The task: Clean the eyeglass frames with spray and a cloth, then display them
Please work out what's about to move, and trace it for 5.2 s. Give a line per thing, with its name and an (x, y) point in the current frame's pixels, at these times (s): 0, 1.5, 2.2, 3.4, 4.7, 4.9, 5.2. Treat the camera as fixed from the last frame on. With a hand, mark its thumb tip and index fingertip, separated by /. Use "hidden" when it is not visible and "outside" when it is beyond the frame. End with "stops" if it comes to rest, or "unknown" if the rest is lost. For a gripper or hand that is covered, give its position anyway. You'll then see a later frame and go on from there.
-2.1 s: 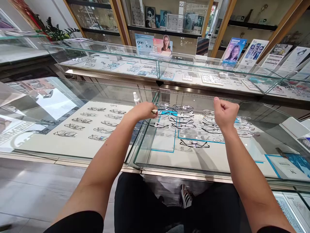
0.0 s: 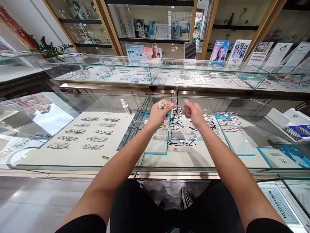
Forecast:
thin dark-framed eyeglasses: (175, 104) (176, 107) (175, 106) (177, 108) (178, 104) (175, 102) (168, 99)
beige cleaning cloth: (162, 107) (161, 112) (161, 111) (162, 112) (162, 113) (158, 110) (154, 108)
left hand: (176, 104)/(171, 108) (176, 110)/(171, 113) (176, 110)/(172, 112) (177, 109)/(173, 112) (176, 109)/(173, 112) (172, 105)/(170, 109) (166, 101)/(164, 105)
right hand: (183, 98)/(192, 110) (175, 113)/(183, 109) (174, 112)/(183, 109) (176, 110)/(183, 107) (183, 108)/(186, 96) (187, 110)/(183, 99) (186, 113)/(180, 105)

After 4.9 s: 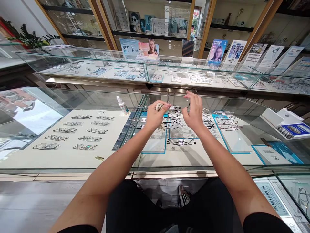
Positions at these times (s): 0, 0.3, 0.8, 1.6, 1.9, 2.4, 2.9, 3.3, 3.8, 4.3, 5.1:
thin dark-framed eyeglasses: (175, 101) (167, 97) (170, 102) (176, 101) (183, 100) (182, 102) (183, 100) (188, 98) (178, 105) (170, 111) (178, 103)
beige cleaning cloth: (159, 108) (155, 106) (159, 109) (163, 116) (128, 148) (89, 159) (101, 145) stops
small white spray bottle: (122, 105) (122, 105) (122, 105) (122, 105) (122, 105) (122, 105) (120, 104) (132, 94) (147, 105) (158, 110) (162, 110)
left hand: (171, 103)/(169, 107) (165, 99)/(163, 104) (171, 103)/(168, 106) (171, 102)/(172, 102) (148, 120)/(147, 118) (115, 126)/(104, 122) (128, 104)/(122, 102) (142, 87)/(141, 93) (136, 88)/(148, 112) (160, 99)/(159, 117) (162, 103)/(160, 117)
right hand: (186, 109)/(182, 97) (185, 112)/(179, 104) (177, 112)/(174, 106) (173, 108)/(170, 105) (178, 105)/(176, 105) (179, 106)/(176, 109) (181, 104)/(178, 107) (183, 100)/(181, 105) (174, 106)/(174, 112) (167, 113)/(165, 120) (177, 104)/(173, 107)

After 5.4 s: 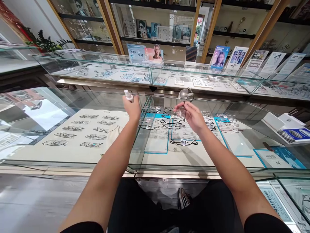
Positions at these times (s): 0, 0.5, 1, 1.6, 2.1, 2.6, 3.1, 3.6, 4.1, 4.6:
thin dark-framed eyeglasses: (184, 103) (184, 103) (184, 103) (187, 102) (186, 104) (185, 105) (184, 105) (182, 105) (176, 110) (175, 111)
beige cleaning cloth: (112, 137) (112, 137) (112, 137) (109, 144) (111, 143) (108, 141) (149, 113) (170, 116) (171, 110) (174, 110)
small white spray bottle: (129, 97) (121, 104) (122, 104) stops
left hand: (135, 97)/(133, 98) (126, 107)/(123, 104) (127, 106)/(114, 102) (117, 118)/(113, 118) (109, 126)/(107, 128) (104, 120)/(103, 126) (148, 92)/(146, 95) (168, 95)/(162, 104) (169, 100)/(161, 104) (172, 102)/(169, 108)
right hand: (183, 104)/(180, 108) (184, 103)/(180, 107) (184, 103)/(181, 106) (187, 102)/(183, 105) (185, 104)/(181, 107) (184, 104)/(180, 107) (183, 104)/(180, 108) (180, 106)/(176, 109) (174, 112)/(171, 116) (173, 112)/(171, 116)

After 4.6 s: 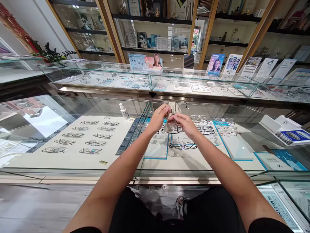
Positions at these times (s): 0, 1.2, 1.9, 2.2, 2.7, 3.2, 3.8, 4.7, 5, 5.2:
thin dark-framed eyeglasses: (173, 115) (175, 118) (175, 118) (176, 117) (175, 118) (175, 119) (174, 119) (174, 120) (176, 117) (182, 108)
left hand: (171, 106)/(168, 113) (176, 115)/(173, 114) (172, 108)/(171, 114) (174, 113)/(172, 111) (176, 114)/(172, 113) (172, 107)/(171, 116) (175, 111)/(171, 115) (172, 108)/(170, 114) (164, 103)/(169, 108) (166, 104)/(171, 111)
right hand: (172, 116)/(170, 120) (175, 118)/(174, 125) (175, 119)/(176, 126) (177, 117)/(177, 123) (174, 119)/(172, 124) (173, 121)/(172, 126) (174, 120)/(172, 126) (171, 120)/(170, 126) (175, 116)/(172, 122) (183, 110)/(179, 113)

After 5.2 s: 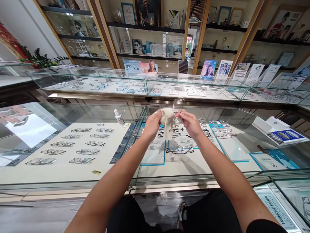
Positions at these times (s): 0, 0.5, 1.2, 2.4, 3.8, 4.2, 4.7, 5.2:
thin dark-framed eyeglasses: (178, 113) (177, 113) (177, 113) (179, 113) (176, 113) (183, 111) (188, 105) (180, 110)
beige cleaning cloth: (168, 120) (174, 129) (174, 131) (174, 127) (172, 131) (174, 123) (164, 125) (167, 122)
left hand: (162, 110)/(167, 116) (173, 118)/(175, 127) (175, 122)/(178, 119) (179, 125)/(178, 118) (174, 118)/(173, 122) (177, 122)/(175, 117) (167, 115)/(166, 110) (168, 114)/(163, 114)
right hand: (179, 114)/(175, 118) (176, 115)/(173, 119) (177, 115)/(173, 119) (177, 114)/(174, 117) (173, 117)/(167, 119) (181, 111)/(177, 111) (188, 106)/(184, 106) (178, 112)/(175, 114)

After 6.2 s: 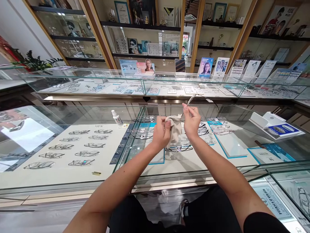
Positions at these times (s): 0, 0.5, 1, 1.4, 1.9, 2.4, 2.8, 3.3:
thin dark-framed eyeglasses: (188, 106) (188, 101) (178, 92) (182, 97) (175, 78) (171, 74) (172, 72) (173, 69)
beige cleaning cloth: (174, 129) (148, 115) (143, 88) (158, 97) (139, 85) (134, 84) (134, 81) (138, 82)
left hand: (170, 120)/(167, 121) (156, 106)/(153, 116) (175, 98)/(163, 72) (179, 105)/(176, 85) (168, 90)/(158, 68) (163, 85)/(152, 64) (161, 79)/(147, 61) (163, 78)/(148, 59)
right hand: (185, 105)/(181, 105) (189, 100)/(187, 106) (180, 92)/(183, 105) (187, 96)/(190, 110) (184, 93)/(191, 66) (183, 86)/(189, 64) (185, 84)/(191, 65) (186, 82)/(194, 62)

